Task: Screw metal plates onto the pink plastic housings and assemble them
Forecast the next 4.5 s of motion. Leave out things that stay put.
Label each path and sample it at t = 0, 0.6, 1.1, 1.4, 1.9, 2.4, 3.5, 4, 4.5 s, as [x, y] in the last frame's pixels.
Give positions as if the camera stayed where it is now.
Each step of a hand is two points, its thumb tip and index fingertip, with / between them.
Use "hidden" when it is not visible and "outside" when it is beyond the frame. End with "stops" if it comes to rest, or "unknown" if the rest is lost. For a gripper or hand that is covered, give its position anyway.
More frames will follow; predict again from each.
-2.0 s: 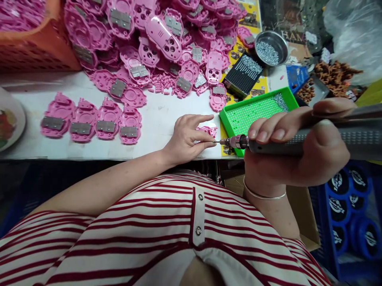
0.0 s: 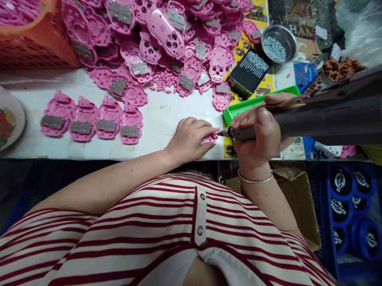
gray electric screwdriver: [310, 119] [313, 131] [313, 134] [309, 133] hidden hidden [357, 144] [322, 127] [320, 130]
pink housing with metal plate: [207, 137] [207, 137] [207, 135] [207, 136] [208, 136] [210, 137] [214, 142] stops
left hand: [215, 141]/[218, 131] [217, 141]/[217, 131] [217, 146]/[211, 143] [217, 145]/[214, 128] [216, 139]/[215, 131] [216, 142]/[214, 132] [222, 147]/[219, 135] [221, 145]/[216, 136] [220, 145]/[215, 136]
right hand: [252, 114]/[260, 98] [273, 116]/[282, 105] [275, 122]/[274, 116] [263, 122]/[269, 109] unknown

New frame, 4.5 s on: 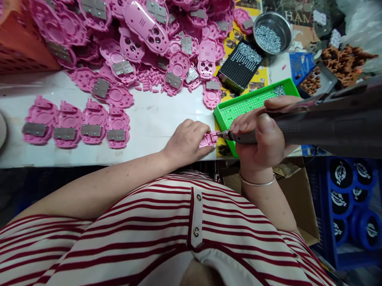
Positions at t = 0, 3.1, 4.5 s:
gray electric screwdriver: [307, 127] [350, 163] hidden
pink housing with metal plate: [206, 140] [205, 147] [157, 147]
pink housing with metal plate: [118, 129] [198, 128] [193, 130]
pink housing with metal plate: [94, 124] [196, 108] [192, 110]
left hand: [213, 144]/[207, 135] [201, 136]/[201, 118] [167, 153]/[171, 145]
right hand: [259, 119]/[263, 101] [348, 143]/[304, 163] unknown

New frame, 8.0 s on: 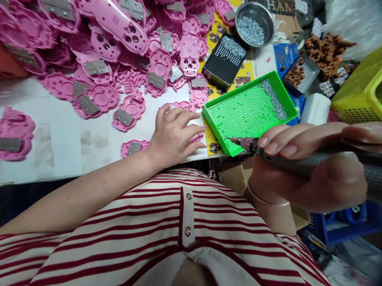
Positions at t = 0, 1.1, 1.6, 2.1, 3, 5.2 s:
gray electric screwdriver: [319, 161] hidden hidden [289, 133] [271, 129] hidden
left hand: [206, 143]/[206, 131] [207, 146]/[202, 147] [204, 149]/[199, 155] [196, 136]/[192, 141] [199, 137]/[194, 144] [197, 134]/[193, 136]

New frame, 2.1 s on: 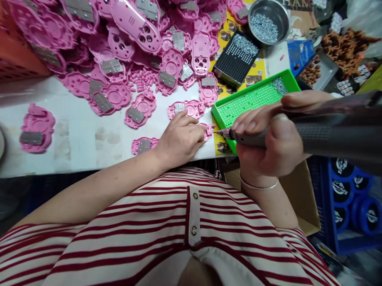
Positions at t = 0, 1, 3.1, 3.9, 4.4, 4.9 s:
gray electric screwdriver: [310, 133] [295, 129] hidden hidden [307, 124] [330, 116]
pink housing with metal plate: [186, 110] [186, 110] [186, 110] [186, 110] [192, 106] [196, 108]
left hand: [204, 136]/[200, 141] [208, 137]/[203, 144] [205, 134]/[201, 135] [209, 136]/[203, 134] [197, 117]/[192, 119] [201, 103]/[200, 107]

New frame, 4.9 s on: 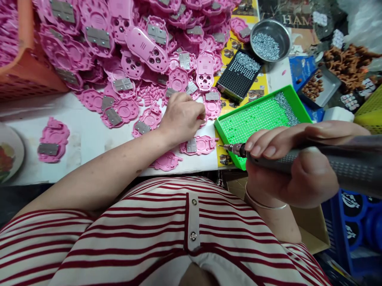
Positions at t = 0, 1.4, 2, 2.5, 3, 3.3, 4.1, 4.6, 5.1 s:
gray electric screwdriver: [316, 159] [329, 174] [337, 174] [332, 169] [335, 167] [336, 162] hidden [325, 172] [320, 161]
pink housing with metal plate: [199, 121] [195, 130] [196, 130] [199, 128] stops
left hand: [203, 118]/[202, 121] [197, 127]/[194, 129] [201, 129]/[197, 131] [205, 130]/[198, 129] [206, 130]/[200, 130] [205, 130]/[200, 131] [208, 148]/[203, 147] [203, 127]/[201, 129] [207, 126]/[204, 129]
right hand: [308, 135]/[305, 135] [310, 152]/[313, 142] [294, 159]/[306, 123] [280, 162]/[291, 132] [280, 151]/[299, 125] [285, 145]/[304, 123] unknown

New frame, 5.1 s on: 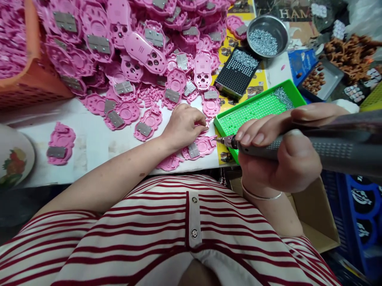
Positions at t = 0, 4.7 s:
gray electric screwdriver: [310, 148] [301, 99]
pink housing with metal plate: [199, 126] [197, 133]

